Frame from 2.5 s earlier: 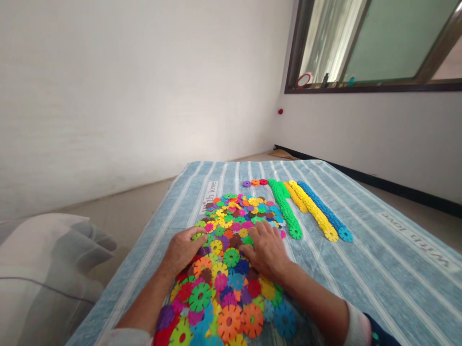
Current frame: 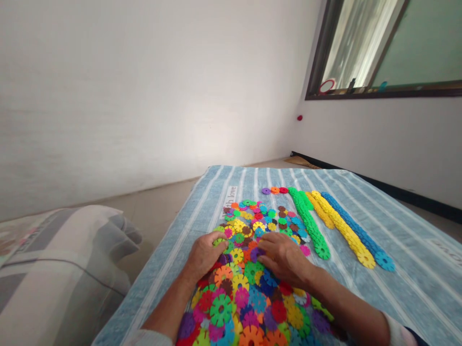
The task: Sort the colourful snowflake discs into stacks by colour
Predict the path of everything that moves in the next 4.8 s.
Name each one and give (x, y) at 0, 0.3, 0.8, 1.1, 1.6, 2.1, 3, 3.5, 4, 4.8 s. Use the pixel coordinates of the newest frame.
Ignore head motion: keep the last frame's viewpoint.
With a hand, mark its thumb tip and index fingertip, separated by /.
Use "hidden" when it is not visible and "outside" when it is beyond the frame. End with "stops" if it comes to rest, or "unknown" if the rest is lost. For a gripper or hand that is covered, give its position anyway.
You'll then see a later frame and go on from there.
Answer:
right hand: (259, 258)/(262, 260) (246, 269)/(246, 263) (257, 260)/(259, 258) (261, 258)/(263, 258) (241, 282)/(242, 275) (260, 248)/(263, 249) (280, 283)/(283, 286) (273, 255)/(268, 255) (266, 259)/(270, 255) (279, 253)/(276, 252)

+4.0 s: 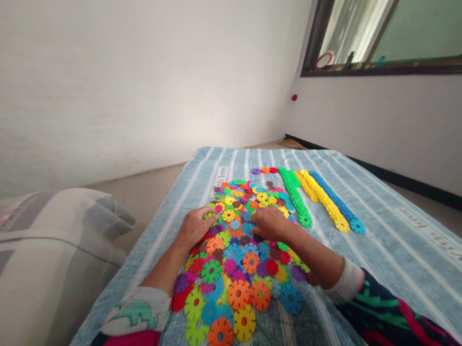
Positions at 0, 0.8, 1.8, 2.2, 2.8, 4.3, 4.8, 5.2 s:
right hand: (252, 231)/(256, 228) (264, 224)/(261, 224) (365, 219)/(353, 220) (366, 221)/(352, 215) (361, 230)/(354, 216) (238, 257)/(244, 252) (234, 267)/(244, 261) (235, 269)/(244, 264)

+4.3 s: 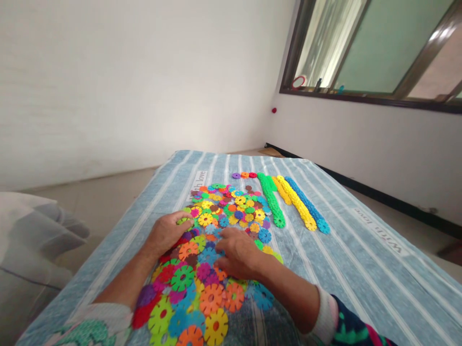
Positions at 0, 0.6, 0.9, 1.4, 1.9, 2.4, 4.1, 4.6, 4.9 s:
orange snowflake disc: hidden hidden hidden (234, 267) (293, 234) (274, 249) (250, 251) stops
left hand: (193, 221)/(193, 220) (192, 221)/(192, 220) (193, 221)/(192, 220) (193, 221)/(193, 221) (194, 219)/(191, 219) (194, 220)/(191, 219) (193, 222)/(193, 221) (209, 226)/(210, 226) (251, 257)/(246, 249)
right hand: (214, 264)/(220, 259) (209, 275)/(219, 268) (210, 277)/(220, 271) (229, 260)/(239, 261) (292, 224)/(294, 230) (274, 242)/(278, 247) unknown

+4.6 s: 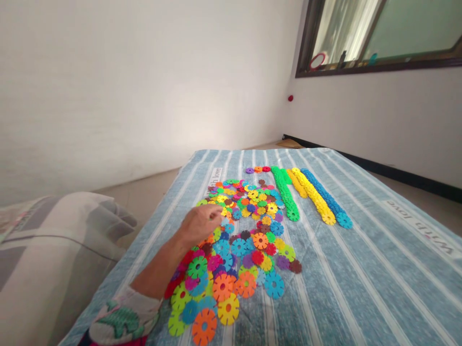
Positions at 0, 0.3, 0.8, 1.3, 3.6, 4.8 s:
orange snowflake disc: (261, 241) (261, 241) (255, 231) (249, 219) (262, 165) (269, 173)
orange snowflake disc: (204, 327) (204, 327) (204, 327) (204, 327) hidden (210, 335)
left hand: (221, 217)/(223, 217) (261, 246)/(258, 239) (260, 245)/(257, 237) (247, 224)/(244, 226) (254, 173)/(252, 172) (209, 342)/(205, 332)

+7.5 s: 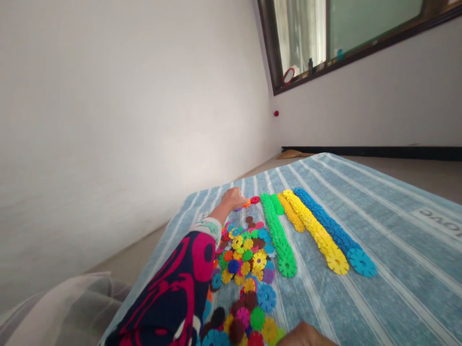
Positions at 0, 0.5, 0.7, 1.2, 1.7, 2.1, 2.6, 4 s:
pile of mixed-colour snowflake discs: (240, 284) (240, 284) (240, 284) (222, 316) (244, 295) (250, 296) (256, 275) (240, 285)
left hand: (245, 201)/(240, 199) (251, 200)/(246, 198) (252, 199)/(245, 198) (217, 257)/(215, 256) outside (170, 337)/(173, 331) (155, 339)/(164, 333) (205, 312)/(211, 289)

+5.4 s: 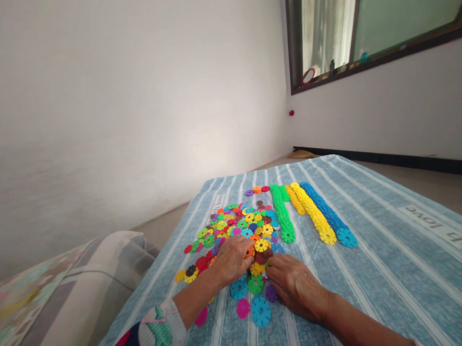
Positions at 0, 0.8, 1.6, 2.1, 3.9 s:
orange snowflake disc: (250, 251) (247, 241) (256, 240) (257, 241) (256, 188)
left hand: (250, 259)/(251, 256) (243, 245)/(245, 246) (252, 248)/(256, 246) (254, 245)/(260, 241) (253, 189)/(252, 185)

